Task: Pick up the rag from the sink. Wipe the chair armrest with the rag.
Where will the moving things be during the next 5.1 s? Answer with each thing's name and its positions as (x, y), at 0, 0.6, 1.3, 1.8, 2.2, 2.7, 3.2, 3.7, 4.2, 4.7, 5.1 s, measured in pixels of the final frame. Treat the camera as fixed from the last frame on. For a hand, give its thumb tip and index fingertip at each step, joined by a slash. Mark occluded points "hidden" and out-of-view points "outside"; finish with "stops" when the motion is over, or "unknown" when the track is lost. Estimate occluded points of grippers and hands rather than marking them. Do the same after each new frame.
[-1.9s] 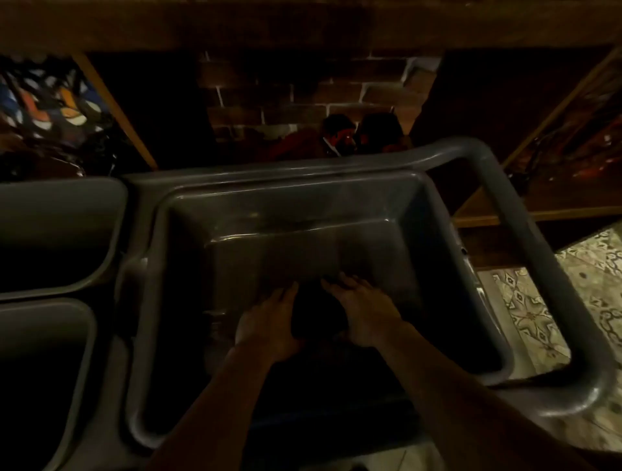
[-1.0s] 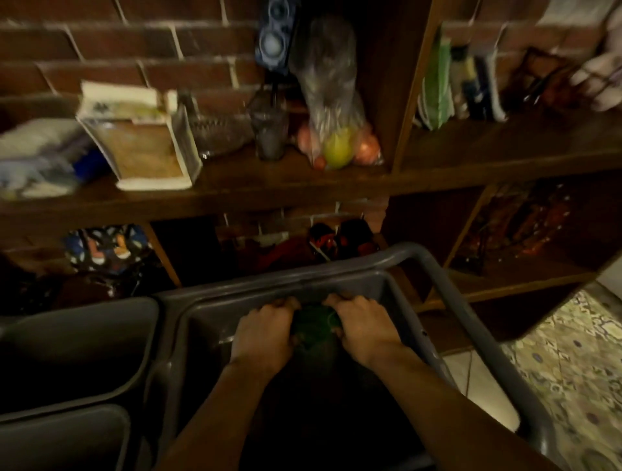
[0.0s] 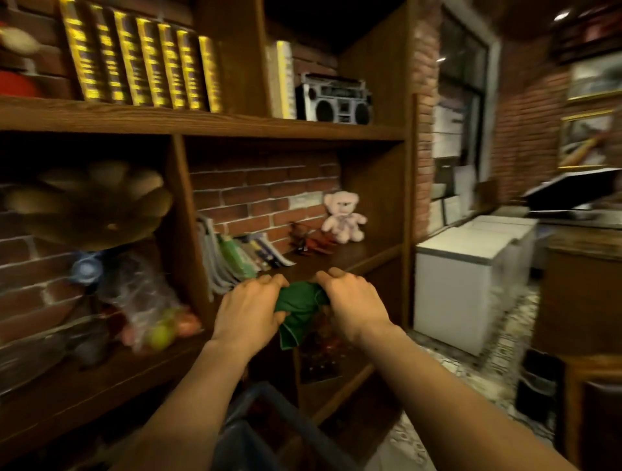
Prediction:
green cloth rag: (299, 309) (614, 329) outside outside outside outside outside outside outside outside outside
left hand: (289, 312)/(289, 281) (596, 330)/(604, 301) outside outside outside outside outside outside outside outside outside
right hand: (327, 303)/(311, 278) outside outside outside outside outside outside outside outside outside outside/(533, 467)

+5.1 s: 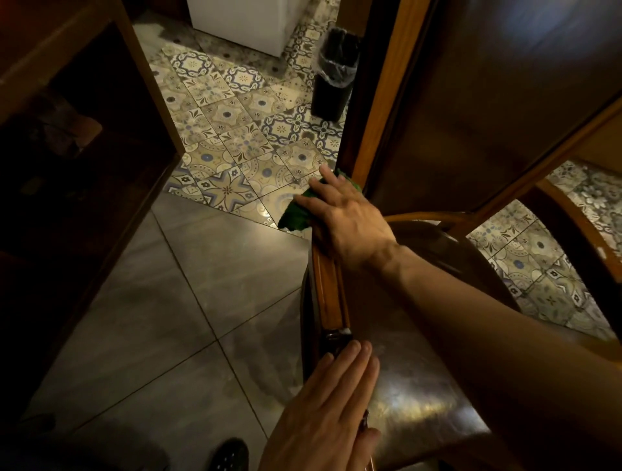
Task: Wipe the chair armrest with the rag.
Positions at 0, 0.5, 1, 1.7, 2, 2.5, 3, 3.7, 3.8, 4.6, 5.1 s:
green cloth rag: (311, 204) (308, 239) (318, 335) outside outside outside outside (615, 238) outside outside outside
left hand: (372, 443)/(367, 368) (375, 454)/(370, 386) (343, 452)/(349, 422) outside outside outside outside (606, 207)/(609, 197) (608, 210)/(605, 202) outside outside
right hand: (311, 219)/(296, 188) (311, 259)/(289, 230) (333, 346)/(299, 317) outside outside outside outside (578, 232)/(591, 217) (598, 238)/(599, 222) outside outside

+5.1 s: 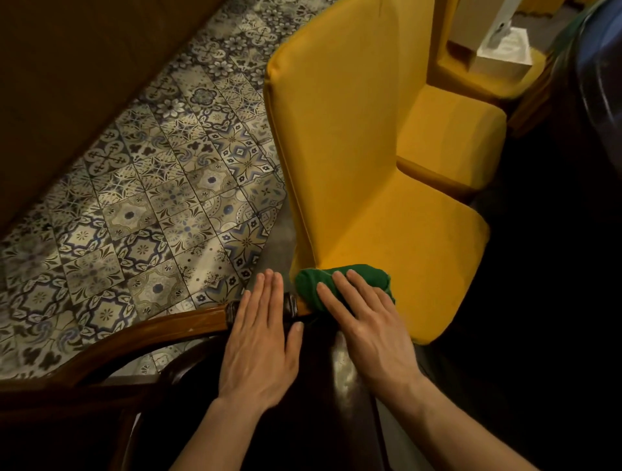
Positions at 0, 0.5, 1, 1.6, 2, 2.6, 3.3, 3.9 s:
green cloth rag: (342, 286) (364, 281) (325, 292) (233, 316) (178, 337) (147, 437) (141, 431) (144, 340)
left hand: (297, 319)/(273, 274) (298, 326)/(273, 274) (282, 338)/(261, 266) (169, 378)/(113, 309) (154, 365)/(114, 307) outside/(156, 405) (114, 451)/(118, 392) (117, 343)/(95, 303)
right hand: (346, 324)/(326, 284) (366, 316)/(354, 277) (316, 322)/(303, 288) (221, 349)/(209, 311) (138, 384)/(146, 355) (162, 441)/(162, 407) (170, 436)/(149, 393) (142, 355)/(116, 322)

